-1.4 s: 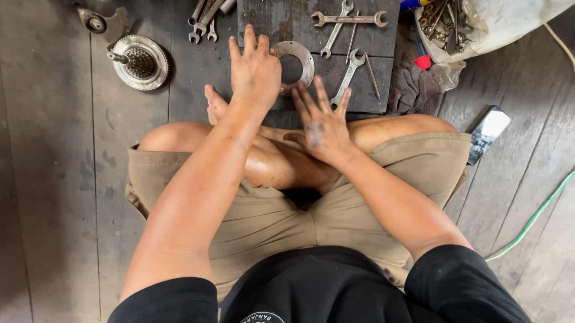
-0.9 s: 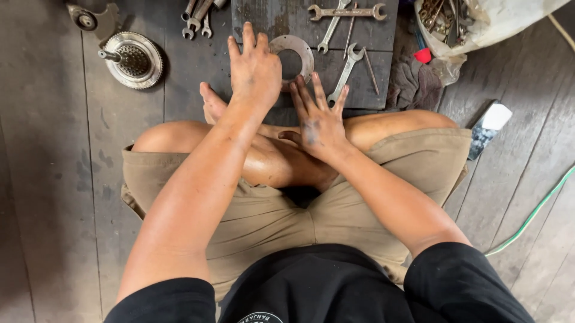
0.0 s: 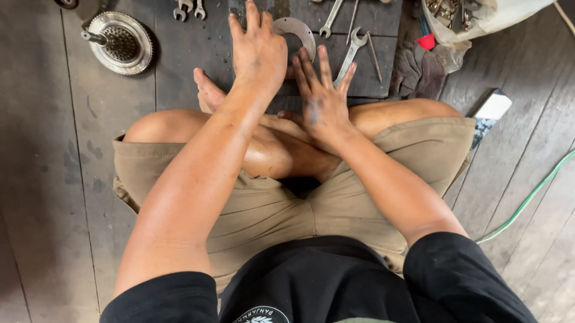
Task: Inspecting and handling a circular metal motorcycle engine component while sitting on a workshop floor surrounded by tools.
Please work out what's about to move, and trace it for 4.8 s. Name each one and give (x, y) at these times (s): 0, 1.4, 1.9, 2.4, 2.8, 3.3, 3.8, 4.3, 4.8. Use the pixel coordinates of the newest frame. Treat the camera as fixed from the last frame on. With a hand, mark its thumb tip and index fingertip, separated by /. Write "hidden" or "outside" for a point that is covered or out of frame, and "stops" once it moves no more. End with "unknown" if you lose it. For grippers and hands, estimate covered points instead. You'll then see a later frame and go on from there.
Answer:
left hand: (272, 51)/(266, 42) (271, 54)/(265, 44) (269, 54)/(264, 47) (269, 59)/(264, 48) (271, 59)/(267, 47) (272, 55)/(266, 42) (270, 55)/(267, 42) (270, 47)/(266, 34) (280, 70)/(283, 17)
right hand: (281, 114)/(297, 62) (287, 118)/(308, 62) (284, 124)/(300, 67) (291, 124)/(308, 69) (289, 122)/(308, 67) (287, 125)/(305, 69) (292, 114)/(312, 61) (305, 112)/(300, 69) (296, 119)/(309, 63)

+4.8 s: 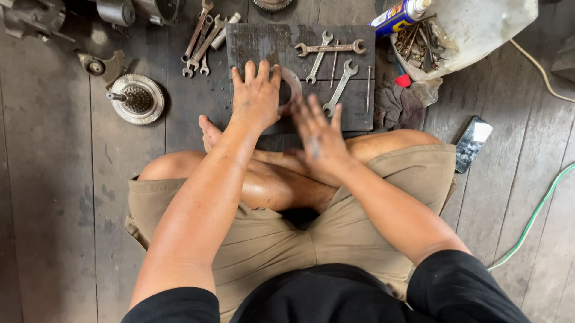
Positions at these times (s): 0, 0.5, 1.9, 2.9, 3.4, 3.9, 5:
flat metal ring: (279, 91) (275, 93) (274, 98) (273, 100) (278, 107) (341, 83) (325, 94)
left hand: (272, 110)/(271, 68) (263, 99)/(272, 69) (261, 100)/(271, 73) (265, 101)/(256, 75) (274, 97)/(276, 85) (319, 76)/(332, 41) (299, 96)/(315, 69)
right hand: (288, 150)/(295, 103) (281, 158)/(284, 112) (288, 150)/(291, 112) (309, 131)/(298, 104) (318, 118)/(310, 94) (347, 100)/(359, 58) (326, 109)/(315, 78)

